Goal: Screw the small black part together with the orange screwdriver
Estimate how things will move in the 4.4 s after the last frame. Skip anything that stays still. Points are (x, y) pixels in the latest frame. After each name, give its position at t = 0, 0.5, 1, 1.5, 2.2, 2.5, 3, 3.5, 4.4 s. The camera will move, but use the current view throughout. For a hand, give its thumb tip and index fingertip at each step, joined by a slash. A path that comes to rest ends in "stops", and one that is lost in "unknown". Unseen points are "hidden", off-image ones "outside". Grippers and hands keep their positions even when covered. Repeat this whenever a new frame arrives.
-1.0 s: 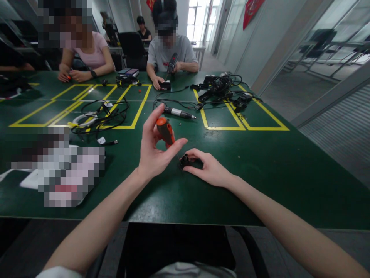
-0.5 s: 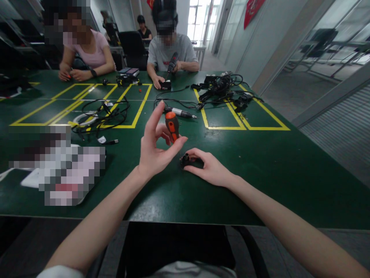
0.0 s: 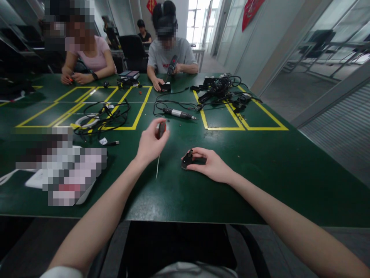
orange and black screwdriver: (160, 139) (175, 154) (174, 156) (173, 152) (170, 150) (171, 152) (174, 152) (169, 151) (167, 149)
small black plastic part: (190, 160) (195, 156) (195, 157) (195, 154) (201, 152) (203, 151) (202, 148) (192, 155) (185, 162)
left hand: (169, 131)/(168, 122) (183, 149)/(188, 138) (189, 155)/(194, 152) (184, 148)/(188, 146) (173, 148)/(177, 144) (174, 152)/(175, 151) (179, 152)/(180, 153) (177, 133)/(174, 132) (171, 127)/(168, 126)
right hand: (185, 168)/(184, 158) (193, 159)/(191, 155) (194, 160)/(190, 156) (194, 158)/(191, 151) (200, 160)/(192, 150) (198, 159)/(194, 152) (198, 154)/(197, 147) (185, 162)/(186, 152) (182, 169)/(177, 161)

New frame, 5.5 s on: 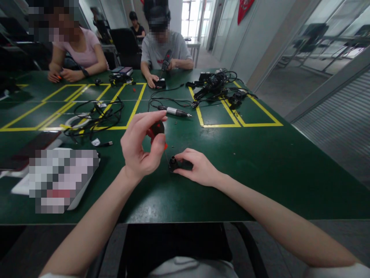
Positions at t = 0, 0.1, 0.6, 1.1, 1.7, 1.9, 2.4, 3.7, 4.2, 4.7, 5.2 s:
orange and black screwdriver: (163, 142) (168, 139) (172, 131) (171, 127) (170, 139) (173, 129) (173, 127) (171, 138) (171, 136) (174, 137) (162, 137)
left hand: (163, 136)/(167, 116) (167, 130)/(179, 118) (185, 128)/(169, 138) (185, 119)/(174, 133) (181, 118)/(174, 131) (186, 120)/(180, 130) (182, 119)/(183, 129) (181, 116)/(176, 135) (186, 116)/(176, 133) (187, 123)/(200, 130) (180, 114)/(166, 132)
right hand: (174, 172)/(171, 163) (174, 171)/(171, 163) (185, 155)/(171, 148) (193, 168)/(181, 157) (232, 166)/(219, 157) (220, 173)/(210, 155) (210, 158)/(203, 157) (194, 163)/(190, 166) (173, 163)/(170, 160) (172, 167)/(173, 162) (173, 166)/(172, 161)

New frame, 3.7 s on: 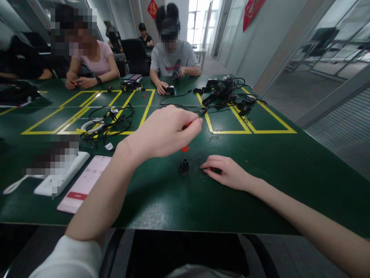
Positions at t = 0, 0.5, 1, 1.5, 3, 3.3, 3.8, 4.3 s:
orange and black screwdriver: (185, 144) (185, 143) (188, 143) (179, 144) (187, 133) stops
small black plastic part: (184, 167) (185, 163) (186, 165) (188, 163) (192, 156) stops
left hand: (196, 123)/(189, 141) (200, 123)/(190, 139) (201, 130)/(214, 137) (198, 123)/(180, 138) (194, 106)/(197, 121) (201, 118)/(195, 120) (198, 107)/(191, 120) (198, 104)/(194, 126)
right hand: (204, 169)/(200, 171) (183, 168)/(180, 165) (182, 172)/(182, 167) (183, 172)/(182, 166) (187, 162)/(188, 157) stops

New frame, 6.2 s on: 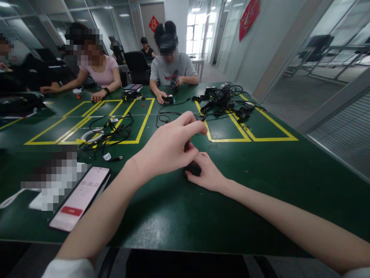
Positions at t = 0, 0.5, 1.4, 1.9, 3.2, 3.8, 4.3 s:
left hand: (188, 144)/(203, 138) (184, 136)/(193, 131) (188, 137)/(197, 133) (188, 134)/(198, 131) (191, 134)/(204, 132) (193, 139)/(200, 138) (194, 139)/(200, 137)
right hand: (187, 172)/(187, 168) (187, 172)/(188, 168) (187, 172)/(187, 168) (186, 171)/(187, 168) (191, 170)/(183, 163) (190, 162)/(185, 163) (187, 163)/(188, 164)

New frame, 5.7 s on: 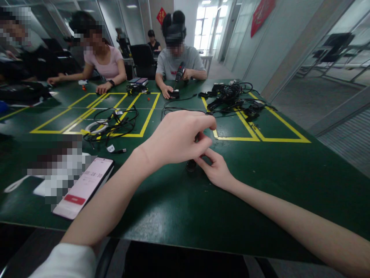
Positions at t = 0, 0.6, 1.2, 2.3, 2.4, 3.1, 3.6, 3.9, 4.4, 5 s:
left hand: (202, 136)/(210, 134) (200, 137)/(211, 133) (201, 136)/(212, 133) (206, 130)/(208, 124) (202, 131)/(211, 123) (199, 133)/(214, 127) (198, 132)/(215, 126) (197, 129)/(213, 125) (200, 133)/(215, 129) (194, 132)/(215, 127)
right hand: (193, 156)/(192, 159) (193, 159)/(190, 158) (190, 159)/(193, 159) (191, 164)/(190, 157) (191, 164)/(191, 159) (190, 162)/(188, 159) (189, 163)/(188, 160) (189, 165)/(185, 161) (189, 165)/(186, 162) (191, 169)/(186, 162)

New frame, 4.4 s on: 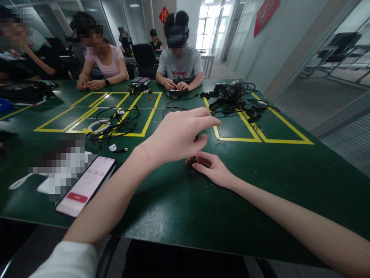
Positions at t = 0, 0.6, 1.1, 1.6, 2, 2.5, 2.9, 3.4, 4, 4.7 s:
left hand: (202, 133)/(217, 129) (196, 133)/(217, 127) (198, 133)/(220, 124) (199, 136)/(219, 130) (205, 135)/(218, 129) (203, 131)/(211, 127) (203, 131)/(208, 129) (202, 131)/(209, 131) (203, 132)/(211, 131) (199, 132)/(217, 128)
right hand: (190, 166)/(187, 162) (193, 169)/(188, 162) (192, 169)/(188, 163) (191, 169)/(186, 163) (191, 169)/(186, 163) (194, 156)/(186, 163) stops

